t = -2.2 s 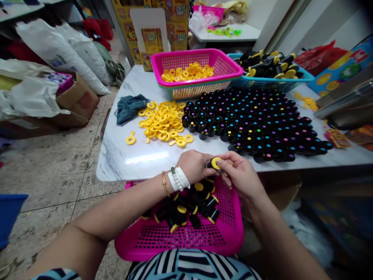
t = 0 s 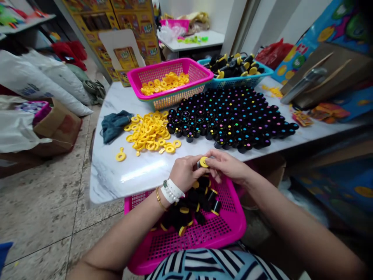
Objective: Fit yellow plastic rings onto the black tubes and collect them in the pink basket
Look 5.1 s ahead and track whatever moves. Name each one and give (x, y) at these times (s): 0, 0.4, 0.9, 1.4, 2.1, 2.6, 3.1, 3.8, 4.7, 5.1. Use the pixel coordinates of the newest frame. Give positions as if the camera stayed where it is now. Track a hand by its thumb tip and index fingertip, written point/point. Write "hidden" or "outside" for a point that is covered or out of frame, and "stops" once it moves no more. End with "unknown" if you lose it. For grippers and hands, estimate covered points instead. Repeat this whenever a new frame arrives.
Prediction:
black tube: (199, 164) (201, 164) (198, 163) (201, 199) hidden hidden hidden hidden hidden hidden
yellow plastic ring: (204, 162) (205, 162) (205, 160) (203, 192) hidden hidden hidden hidden hidden hidden
black tube: hidden hidden hidden hidden (209, 151) (209, 155) (207, 156) (208, 158) (212, 160) (210, 157)
yellow plastic ring: hidden hidden hidden (175, 142) (231, 161) (229, 162) (212, 153) (212, 154) (214, 156) (213, 154)
left hand: (208, 168)/(209, 157) (211, 169)/(204, 161) (207, 168)/(202, 164) (179, 157)/(176, 146) (227, 153)/(219, 152) (212, 158)/(208, 152) (211, 161)/(209, 157) (213, 161)/(207, 159) (215, 150)/(211, 156) (217, 157)/(214, 149)
right hand: (204, 158)/(206, 160) (202, 159)/(203, 160) (204, 166)/(202, 158) (202, 198)/(200, 191) (231, 164)/(230, 162) (231, 161)/(226, 158) (214, 148)/(211, 149) (213, 149)/(213, 152) (215, 149)/(216, 155) (219, 153)/(218, 155)

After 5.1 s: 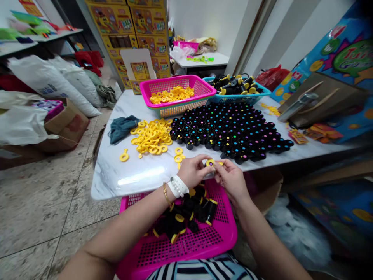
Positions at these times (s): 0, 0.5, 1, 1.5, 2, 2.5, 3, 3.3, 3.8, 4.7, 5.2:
black tube: hidden hidden hidden hidden hidden hidden hidden (226, 155) (212, 166) (215, 164) (211, 165)
yellow plastic ring: (178, 159) (178, 159) (178, 159) (178, 159) (178, 159) (178, 161) (207, 175) (227, 185) (216, 165) stops
left hand: (215, 166)/(212, 160) (211, 170)/(214, 167) (210, 171)/(210, 166) (211, 173)/(215, 169) (211, 173)/(210, 168) (193, 184)/(188, 165) (213, 162)/(215, 155) (232, 161)/(223, 153) (217, 170)/(214, 166) (216, 171)/(221, 168) (219, 168)/(219, 169)
right hand: (217, 163)/(215, 165) (220, 160)/(213, 158) (208, 169)/(210, 164) (221, 162)/(213, 160) (210, 163)/(204, 157) (214, 192)/(209, 180) (213, 182)/(206, 179) (231, 184)/(228, 182) (220, 159)/(219, 159) (221, 157)/(224, 164) (218, 159)/(221, 164)

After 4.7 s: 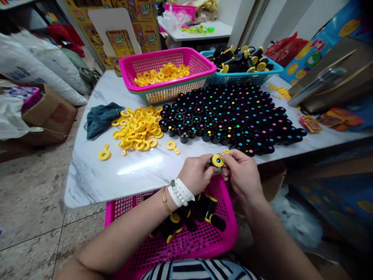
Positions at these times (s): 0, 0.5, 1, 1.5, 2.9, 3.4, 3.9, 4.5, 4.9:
black tube: hidden hidden hidden hidden hidden (250, 153) (244, 155) (190, 154) (187, 163)
yellow plastic ring: (171, 145) (171, 145) (171, 145) (171, 145) (171, 145) (171, 145) (171, 145) (171, 145) (196, 177)
left hand: (213, 170)/(219, 166) (217, 167)/(217, 167) (217, 170)/(217, 156) (217, 169)/(218, 164) (193, 176)/(204, 172) (239, 168)/(236, 167) (236, 168)/(233, 154) (195, 160)/(193, 151) (189, 169)/(188, 159)
right hand: (220, 154)/(223, 162) (216, 156)/(220, 162) (217, 157)/(219, 163) (213, 161)/(222, 161) (203, 184)/(203, 165) (227, 178)/(225, 175) (239, 162)/(243, 156) (215, 177)/(215, 162) (202, 183)/(194, 180)

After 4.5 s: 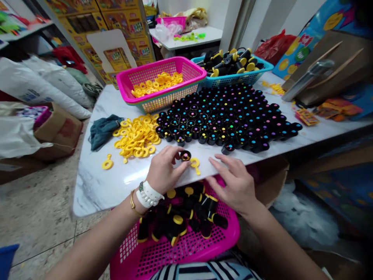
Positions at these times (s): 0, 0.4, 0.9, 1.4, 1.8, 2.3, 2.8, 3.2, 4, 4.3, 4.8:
black tube: (185, 156) (183, 165) (184, 167) (181, 171) (181, 172) (179, 173) (185, 195) hidden hidden hidden hidden
yellow plastic ring: (195, 163) (190, 178) (194, 171) (180, 168) (180, 169) (180, 170) (186, 191) hidden hidden hidden hidden
left hand: (191, 162)/(188, 153) (187, 171)/(185, 161) (188, 173)/(188, 166) (188, 175)/(189, 171) (186, 166)/(189, 168) (188, 174)/(189, 165) (197, 202)/(190, 191) (149, 158)/(147, 152) (152, 170)/(152, 160) (144, 178)/(146, 166) (182, 191)/(189, 180)
right hand: (211, 177)/(210, 162) (200, 183)/(192, 181) (199, 173)/(197, 164) (184, 162)/(190, 165) (183, 163)/(190, 166) (184, 165)/(184, 161) (186, 187)/(187, 184) (209, 188)/(207, 186) unknown

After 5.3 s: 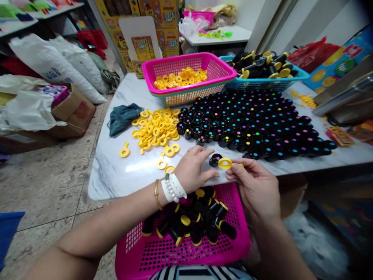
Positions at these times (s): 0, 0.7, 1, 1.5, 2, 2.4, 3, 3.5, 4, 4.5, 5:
black tube: (215, 160) (211, 167) (216, 170) (216, 172) (212, 168) (212, 169) (214, 170) (211, 170) (204, 210) hidden hidden
yellow plastic ring: (225, 163) (219, 166) (220, 168) (219, 168) (217, 164) (219, 166) (218, 165) (215, 162) (204, 199) hidden hidden
yellow plastic ring: (170, 170) (170, 170) (170, 170) (170, 170) (170, 170) (170, 170) (170, 170) (170, 170) (170, 170) (170, 170) (173, 202)
left hand: (218, 171)/(215, 151) (216, 173)/(218, 164) (220, 163)/(218, 166) (221, 173)/(221, 163) (220, 173)/(221, 169) (219, 174)/(221, 172) (223, 176)/(221, 163) (213, 175)/(207, 163) (179, 189)/(180, 190) (175, 167)/(174, 175) (227, 176)/(222, 171)
right hand: (233, 165)/(234, 162) (222, 164)/(224, 163) (220, 162)/(225, 165) (220, 165)/(226, 166) (223, 169)/(227, 169) (228, 163)/(223, 160) (216, 165)/(211, 163) (212, 171)/(212, 160) (201, 207)/(201, 188) (196, 226)/(188, 218) (168, 243)/(172, 241)

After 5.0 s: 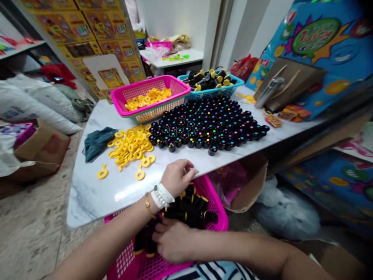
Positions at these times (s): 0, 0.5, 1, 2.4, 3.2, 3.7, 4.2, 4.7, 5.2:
black tube: (212, 150) (214, 150) (211, 158) (205, 166) (206, 168) (205, 167) (201, 163) (205, 168) hidden
yellow plastic ring: (157, 211) (163, 246) (227, 166) (208, 162) (208, 164) (206, 164) (205, 161) (208, 166) hidden
left hand: (196, 172)/(192, 170) (221, 156)/(206, 155) (214, 161)/(205, 159) (208, 169)/(201, 165) (208, 159)/(208, 165) (205, 156)/(207, 165) (209, 172)/(208, 161) (212, 175)/(210, 173) (154, 184)/(143, 174)
right hand: (159, 252)/(163, 249) (164, 252)/(170, 244) (229, 167)/(229, 162) (209, 156)/(208, 157) (206, 157)/(210, 160) (207, 157)/(212, 161) (213, 158)/(211, 163) (205, 164)/(207, 163) (197, 189)/(194, 189)

